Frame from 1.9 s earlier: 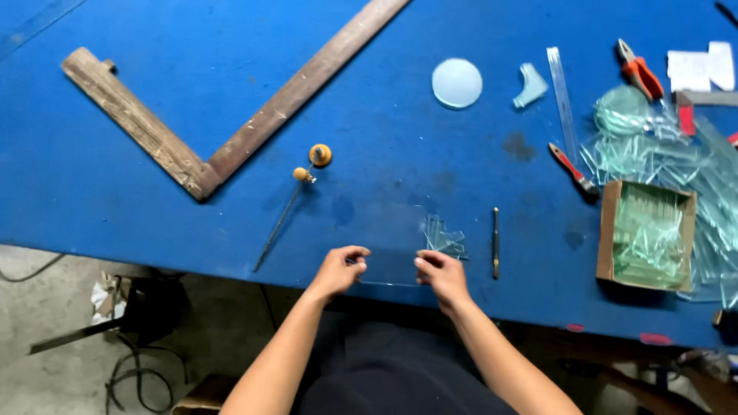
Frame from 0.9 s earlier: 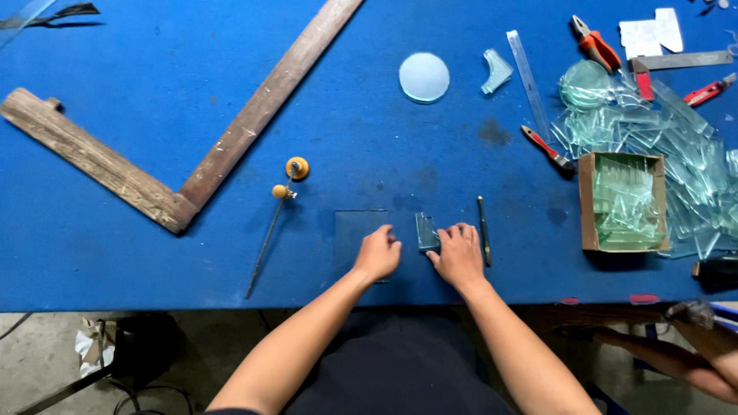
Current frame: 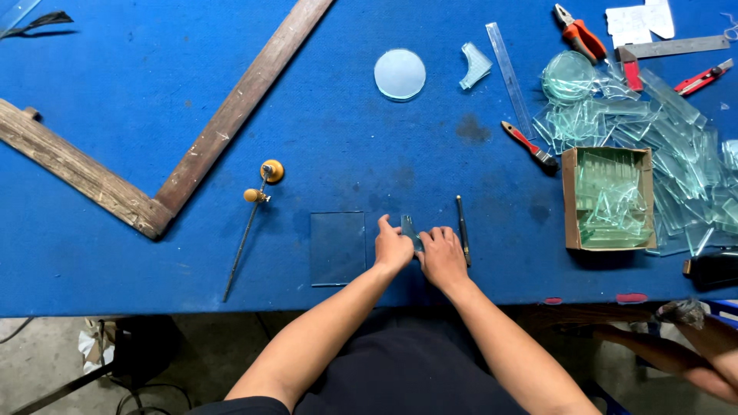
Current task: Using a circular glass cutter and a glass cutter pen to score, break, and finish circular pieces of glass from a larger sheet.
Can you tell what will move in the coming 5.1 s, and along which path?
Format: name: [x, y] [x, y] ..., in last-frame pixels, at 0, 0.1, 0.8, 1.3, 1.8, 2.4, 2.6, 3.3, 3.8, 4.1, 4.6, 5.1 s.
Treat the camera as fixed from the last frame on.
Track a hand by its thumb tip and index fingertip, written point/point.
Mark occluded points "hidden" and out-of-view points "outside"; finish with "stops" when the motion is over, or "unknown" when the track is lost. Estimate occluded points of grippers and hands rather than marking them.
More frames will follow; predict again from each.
stack of curved glass offcuts: [411, 235] [410, 235] [413, 231] [427, 204] [456, 144] [479, 64] [478, 65] stops
left hand: [401, 238]/[387, 216] [399, 239]/[385, 218] [407, 234]/[385, 217] [424, 210]/[394, 204] [462, 156]/[421, 164] [343, 220]/[329, 222] [346, 228]/[335, 226] [340, 235]/[335, 230] [304, 239]/[288, 224] [316, 259]/[305, 244] [321, 259]/[313, 240] [256, 217]/[252, 212]
right hand: [419, 255]/[422, 238] [419, 255]/[422, 239] [422, 250]/[424, 231] [446, 222]/[456, 219] [463, 152]/[468, 155] [496, 55]/[492, 61] [492, 54]/[490, 59] [511, 56]/[512, 49] [380, 255]/[379, 238] [353, 273]/[364, 248] [366, 269]/[379, 245] [381, 260]/[389, 238]

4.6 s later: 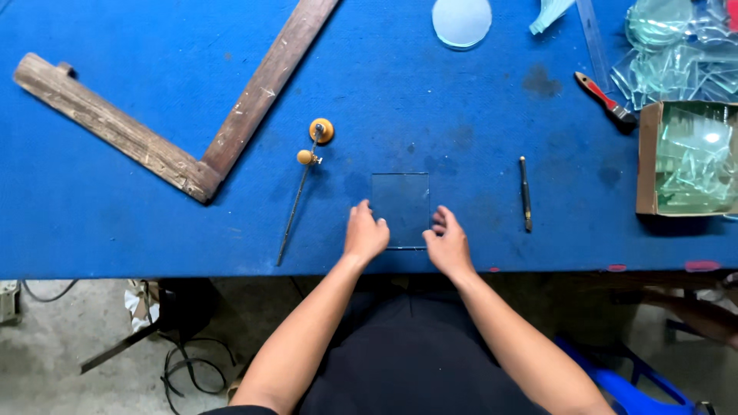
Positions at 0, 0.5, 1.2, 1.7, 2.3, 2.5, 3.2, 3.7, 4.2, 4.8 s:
circular glass cutter with yellow knobs and metal rod: [307, 163] [308, 163] [379, 219] [368, 214] stops
left hand: [379, 223]/[368, 204] [310, 179]/[306, 174] [360, 224]/[367, 222] [354, 216]/[356, 216] [355, 215]/[357, 201] [354, 220]/[355, 202] [368, 222]/[368, 208] [368, 222]/[369, 208] [366, 224]/[367, 208] [401, 208]/[400, 205]
right hand: [428, 234]/[440, 209] [445, 224]/[453, 202] [415, 226]/[416, 205] [404, 225]/[406, 207] stops

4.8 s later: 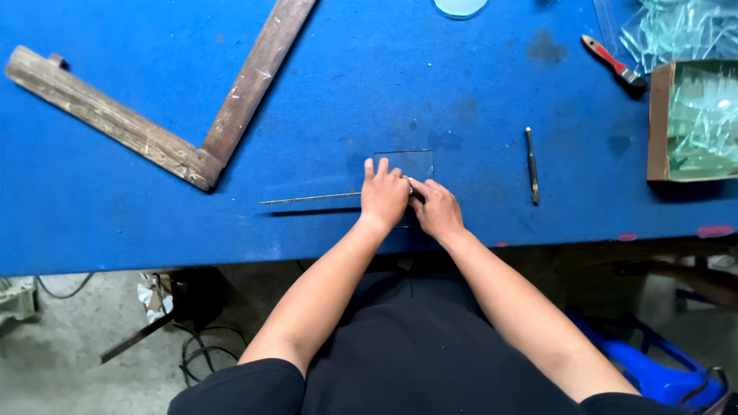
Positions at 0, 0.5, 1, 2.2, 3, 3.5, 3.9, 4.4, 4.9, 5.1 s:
left hand: [404, 186]/[403, 182] [401, 184]/[398, 185] [399, 196]/[397, 185] [401, 193]/[398, 184] [401, 185]/[400, 185] [399, 184]/[397, 185] [397, 183]/[397, 187] [395, 183]/[396, 185] [392, 189]/[388, 184] [392, 189]/[389, 182]
right hand: [409, 201]/[409, 185] [419, 200]/[415, 177] [415, 206]/[417, 182] [410, 193]/[411, 183] [406, 192]/[406, 182] [407, 185]/[403, 184] [408, 183]/[403, 188] [408, 177]/[405, 190] stops

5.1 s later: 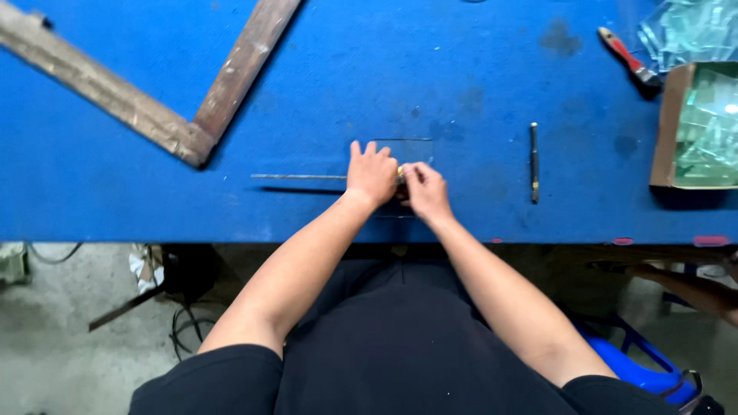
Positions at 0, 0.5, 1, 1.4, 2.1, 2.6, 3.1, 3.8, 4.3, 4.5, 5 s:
left hand: [392, 177]/[390, 169] [345, 186]/[349, 161] [346, 184]/[345, 183] [346, 184]/[346, 184] [364, 184]/[351, 192] [371, 176]/[352, 195] [375, 177]/[352, 196] stops
right hand: [407, 166]/[400, 172] [379, 199]/[379, 193] [373, 192]/[363, 194] [371, 192]/[368, 192] [369, 194]/[367, 191] [381, 193]/[379, 190] [376, 197]/[384, 190] [378, 195]/[383, 191] stops

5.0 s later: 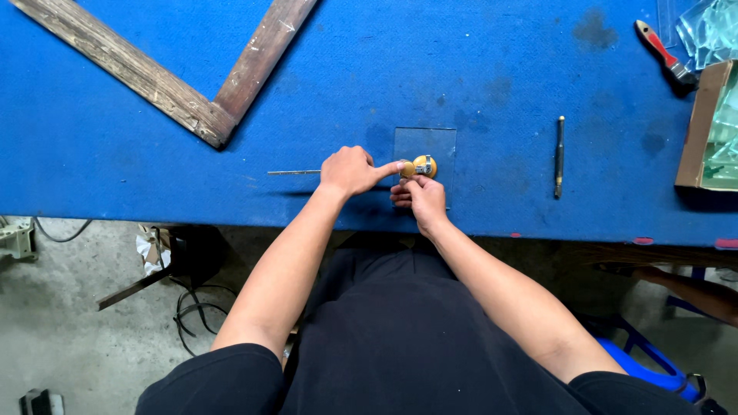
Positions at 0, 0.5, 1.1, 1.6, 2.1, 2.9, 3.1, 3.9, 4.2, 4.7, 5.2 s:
left hand: [406, 164]/[373, 182] [407, 166]/[373, 182] [406, 165]/[373, 182] [406, 164]/[372, 183] [407, 164]/[374, 180] [408, 164]/[375, 179] [407, 165]/[374, 180] [359, 182]/[355, 173] [393, 223]/[389, 221] [418, 229]/[410, 208] [416, 211]/[402, 193]
right hand: [401, 181]/[399, 180] [399, 182]/[401, 178] [402, 179]/[397, 179] [401, 179]/[398, 180] [401, 179]/[397, 181] [399, 177]/[395, 181] [400, 180]/[395, 184] [468, 184]/[465, 183] [458, 162]/[451, 157] [447, 195]/[439, 175] [445, 185]/[440, 167]

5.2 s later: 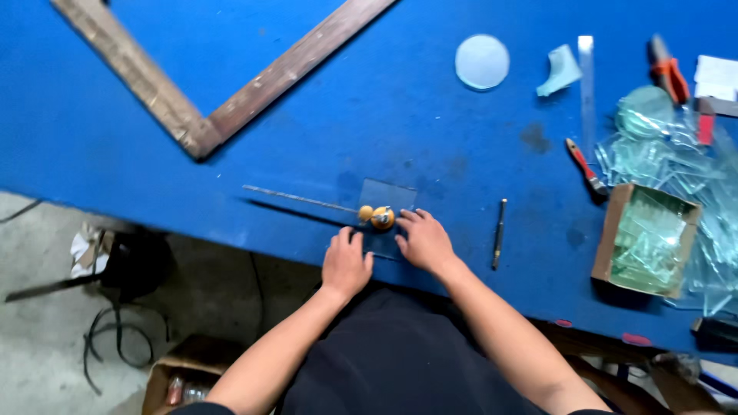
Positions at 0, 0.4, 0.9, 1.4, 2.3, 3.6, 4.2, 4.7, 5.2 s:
rectangular clear glass sheet: [383, 220] [383, 220] [383, 220] [383, 220] [383, 220] [386, 217] [395, 217] [401, 219] [403, 216]
circular glass cutter with yellow knobs and metal rod: [360, 212] [360, 212] [360, 212] [360, 212] [360, 212] [361, 213] [371, 213] [378, 215] [379, 210]
round glass disc: [482, 62] [482, 62] [482, 62] [480, 59] [442, 232] [442, 232] [401, 219] stops
left hand: [369, 256]/[359, 237] [373, 248]/[354, 226] [368, 245]/[351, 229] [364, 242]/[347, 226] [345, 231]/[337, 214] [380, 223]/[382, 216] [390, 217]/[392, 215] [402, 221]/[403, 214] [360, 185]/[360, 171]
right hand: [399, 238]/[398, 222] [476, 171]/[478, 159] [494, 76]/[522, 50] [460, 81]/[498, 29] [436, 260]/[443, 200] [433, 258]/[443, 239] [438, 251]/[452, 221] [441, 253]/[450, 228] [394, 244]/[422, 195]

